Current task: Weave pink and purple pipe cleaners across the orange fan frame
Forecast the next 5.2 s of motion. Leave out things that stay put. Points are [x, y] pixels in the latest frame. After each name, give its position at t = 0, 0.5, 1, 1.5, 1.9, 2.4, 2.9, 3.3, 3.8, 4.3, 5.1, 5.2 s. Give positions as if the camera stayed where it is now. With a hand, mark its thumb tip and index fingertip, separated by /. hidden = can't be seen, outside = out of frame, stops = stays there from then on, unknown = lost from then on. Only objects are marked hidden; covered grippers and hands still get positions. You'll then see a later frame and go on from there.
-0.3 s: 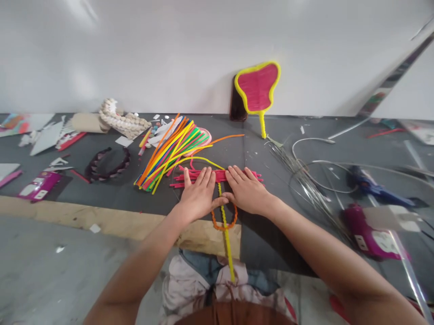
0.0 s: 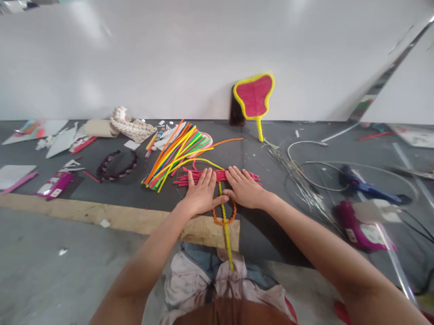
orange fan frame with yellow stem and pink pipe cleaners: [221, 190] [223, 193] [221, 188] [208, 171] [233, 142] [233, 193] [225, 192] stops
left hand: [226, 195]/[217, 173] [211, 221]/[221, 213] [213, 201]/[214, 205] [172, 147]/[181, 143] [191, 140]/[203, 135] [187, 193]/[197, 193] [216, 191]/[213, 193] [214, 192]/[212, 193] [214, 189]/[212, 194] [215, 189]/[211, 196] [216, 192]/[213, 191] [217, 192]/[213, 191]
right hand: [225, 189]/[225, 172] [270, 161]/[260, 161] [274, 161]/[264, 162] [261, 176]/[254, 167] [257, 155]/[246, 159] [254, 181]/[245, 189] [253, 158]/[247, 160] [214, 208]/[214, 206] [211, 205]/[216, 207] [213, 204]/[213, 209] [249, 204]/[240, 200] [243, 206]/[234, 201]

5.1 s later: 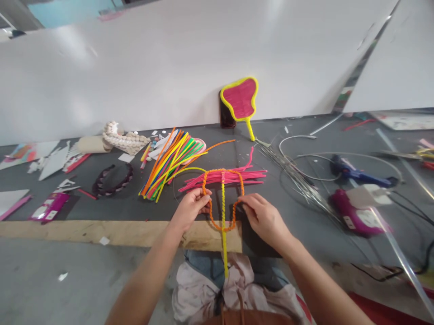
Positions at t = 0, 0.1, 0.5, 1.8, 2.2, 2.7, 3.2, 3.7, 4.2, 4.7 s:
orange fan frame with yellow stem and pink pipe cleaners: [223, 194] [223, 194] [224, 196] [220, 193] [211, 180] [208, 215] [225, 203] stops
left hand: [213, 196]/[210, 195] [214, 196]/[210, 195] [214, 218]/[218, 211] [226, 178]/[224, 175] [195, 141]/[198, 142] [187, 169]/[195, 174] [170, 177]/[172, 172] [228, 206]/[228, 190] stops
right hand: [247, 204]/[238, 201] [242, 207]/[233, 203] [246, 205]/[236, 202] [274, 171]/[264, 169] [267, 164]/[257, 162] [230, 189]/[220, 189] [246, 186]/[248, 185] [234, 191]/[225, 185] [239, 191]/[236, 179] [253, 171]/[252, 168]

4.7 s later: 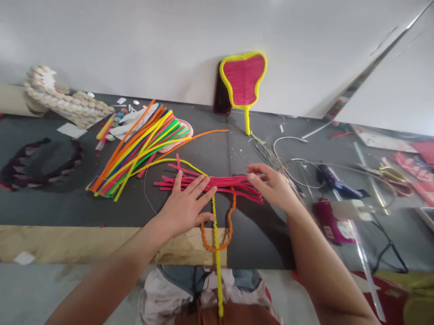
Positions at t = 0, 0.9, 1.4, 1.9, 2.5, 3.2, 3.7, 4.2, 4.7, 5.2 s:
left hand: [215, 216]/[217, 190] [224, 214]/[222, 187] stops
right hand: [249, 174]/[246, 169] [245, 186]/[245, 185] [253, 171]/[245, 169] [241, 186]/[240, 186] [240, 190]/[233, 183] [251, 176]/[241, 174] [238, 192]/[230, 183] [244, 192]/[233, 183] [245, 193]/[232, 182] [252, 133]/[250, 124]

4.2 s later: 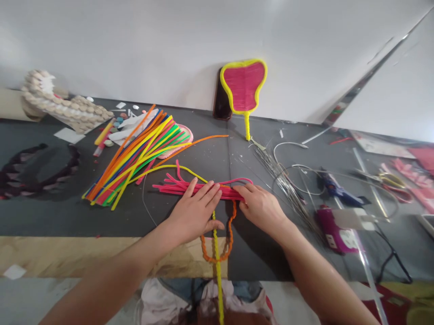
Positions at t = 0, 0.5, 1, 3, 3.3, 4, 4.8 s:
finished pink fan with yellow rim and handle: [244, 88] [244, 88] [244, 88] [179, 158] [179, 158] [183, 160] [185, 160]
right hand: [245, 199]/[233, 189] [246, 200]/[233, 189] [253, 140]/[250, 131] [209, 166]/[199, 161] [209, 167]/[200, 164] [212, 169]/[204, 170] [209, 164]/[209, 172]

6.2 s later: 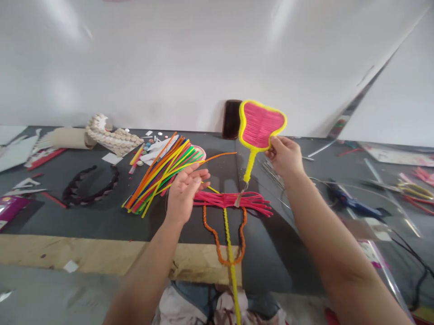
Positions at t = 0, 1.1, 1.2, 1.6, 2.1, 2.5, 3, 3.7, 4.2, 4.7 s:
finished pink fan with yellow rim and handle: [260, 126] [259, 150] stops
left hand: [201, 176]/[199, 166] [231, 226]/[226, 197] [230, 228]/[225, 198] [231, 237]/[228, 202] [232, 243]/[229, 206] [231, 242]/[226, 208] [205, 226]/[207, 209] [207, 219]/[211, 206] [206, 220]/[210, 207] [198, 211]/[204, 203]
right hand: [269, 135]/[269, 141] [233, 227]/[234, 200] [233, 228]/[234, 200] [234, 228]/[234, 201] [232, 224]/[227, 203] stops

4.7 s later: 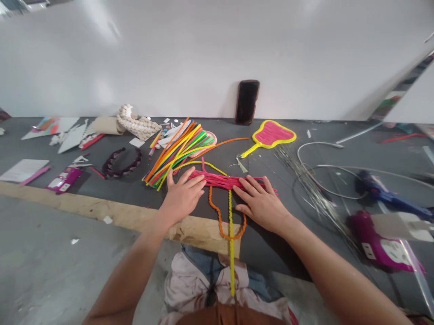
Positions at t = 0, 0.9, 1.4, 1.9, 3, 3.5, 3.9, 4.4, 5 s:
left hand: [202, 188]/[208, 182] [234, 207]/[234, 182] [236, 207]/[235, 185] [227, 186]/[234, 172] [240, 183]/[235, 183] [240, 183]/[236, 186] [241, 183]/[236, 186] [232, 181]/[229, 182] [229, 175]/[230, 178]
right hand: [236, 204]/[233, 188] [269, 180]/[261, 169] [273, 178]/[261, 165] [250, 184]/[247, 178] [256, 184]/[263, 190] [256, 174]/[261, 183] [256, 177]/[253, 186] [252, 183]/[251, 187] [245, 180]/[241, 183]

